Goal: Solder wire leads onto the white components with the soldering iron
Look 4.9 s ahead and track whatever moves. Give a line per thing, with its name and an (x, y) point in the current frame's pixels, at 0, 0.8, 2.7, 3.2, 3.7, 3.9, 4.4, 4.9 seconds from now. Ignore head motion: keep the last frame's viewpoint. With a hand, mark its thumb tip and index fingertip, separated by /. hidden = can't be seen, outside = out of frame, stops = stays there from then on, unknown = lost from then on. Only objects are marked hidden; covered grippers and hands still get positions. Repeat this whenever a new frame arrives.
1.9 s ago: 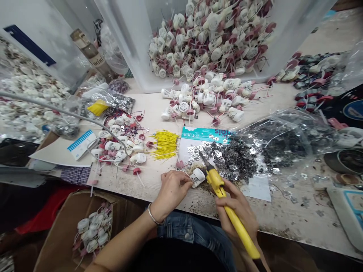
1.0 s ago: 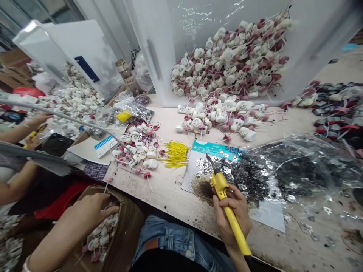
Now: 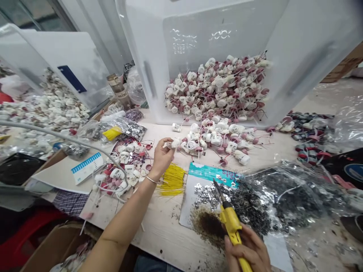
yellow soldering iron: (234, 233) (230, 237) hidden hidden outside (246, 268) (225, 257) (240, 270)
white component with wires: (187, 171) (200, 237) (211, 228) (211, 228) (211, 230) (211, 231) (204, 236) (202, 234)
right hand: (225, 237)/(229, 251) (213, 228)/(221, 234) unknown

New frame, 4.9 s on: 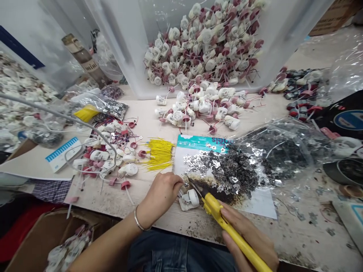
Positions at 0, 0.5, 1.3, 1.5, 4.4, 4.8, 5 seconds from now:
yellow soldering iron: (226, 224) (224, 226) (218, 214) (217, 192) (225, 229) (229, 219) (222, 216)
short yellow wire lead: hidden hidden hidden hidden (197, 181) (191, 182) (203, 193)
left hand: (180, 183)/(183, 186) (180, 184)/(182, 190) (185, 189)/(187, 192) (183, 189)/(185, 193) (192, 180)/(192, 185) (188, 184)/(187, 186) (195, 193)/(198, 198)
right hand: (225, 232)/(222, 213) (230, 234)/(217, 215) (208, 205)/(205, 204) (218, 196)/(209, 189) (232, 246)/(225, 231) (223, 227)/(222, 221) (211, 207)/(213, 216)

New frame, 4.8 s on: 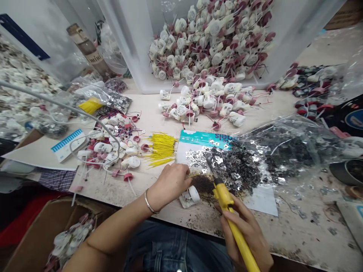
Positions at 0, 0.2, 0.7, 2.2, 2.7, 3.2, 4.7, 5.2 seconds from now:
yellow soldering iron: (230, 213) (223, 209) (217, 202) hidden hidden (226, 225) hidden (240, 206)
white component with wires: (189, 197) (191, 196) (197, 193) (193, 188) (192, 187) (192, 188) hidden hidden
short yellow wire lead: (193, 176) (204, 187) hidden hidden hidden hidden hidden hidden
left hand: (190, 178)/(189, 180) (197, 187)/(200, 191) (170, 187)/(176, 184) (185, 196)/(187, 199) stops
right hand: (224, 221)/(223, 215) (212, 201)/(214, 209) (202, 192)/(207, 199) unknown

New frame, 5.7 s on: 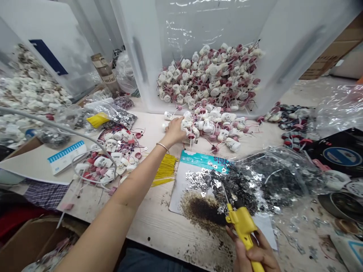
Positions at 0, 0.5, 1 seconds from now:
yellow soldering iron: (244, 231) (246, 236) (256, 247)
white component with wires: (185, 124) (181, 103) (198, 214)
left hand: (184, 132)/(185, 120) (181, 109)/(181, 97) (197, 215)/(212, 225)
right hand: (237, 238)/(246, 257) (240, 247)/(249, 265) (247, 251)/(255, 271)

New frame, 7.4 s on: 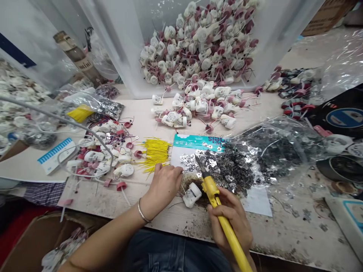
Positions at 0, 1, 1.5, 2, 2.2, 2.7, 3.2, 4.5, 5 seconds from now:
yellow soldering iron: (219, 210) (219, 217) (220, 208) (226, 209) (219, 199) (218, 198) (237, 209) hidden hidden
white component with wires: (192, 195) (189, 198) (188, 199) (195, 210) stops
left hand: (182, 175)/(182, 178) (178, 175)/(178, 182) (178, 176)/(179, 182) (186, 189)/(184, 195) (184, 185)/(182, 188) (157, 163)/(158, 165) (158, 160)/(160, 162) (207, 187)/(207, 194) (206, 187)/(204, 193)
right hand: (210, 207)/(210, 213) (223, 224)/(213, 206) (216, 215)/(211, 205) (217, 206)/(213, 203) (219, 202)/(209, 194) (216, 200)/(209, 191) (226, 203)/(223, 203) unknown

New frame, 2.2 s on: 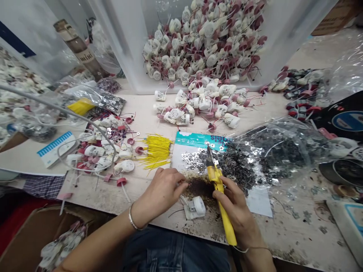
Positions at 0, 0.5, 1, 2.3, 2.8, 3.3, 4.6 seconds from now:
yellow soldering iron: (221, 198) (219, 197) (238, 208) hidden hidden hidden (219, 213)
white component with wires: (195, 208) (195, 208) (195, 208) (195, 208) (195, 208) (195, 208) (200, 194)
left hand: (185, 182)/(183, 186) (158, 159)/(159, 162) (159, 157)/(161, 158) (208, 186)/(208, 192) (207, 185)/(205, 192) (203, 187)/(201, 190) (196, 203)/(202, 181)
right hand: (220, 200)/(211, 192) (217, 199)/(210, 190) (227, 202)/(225, 202) unknown

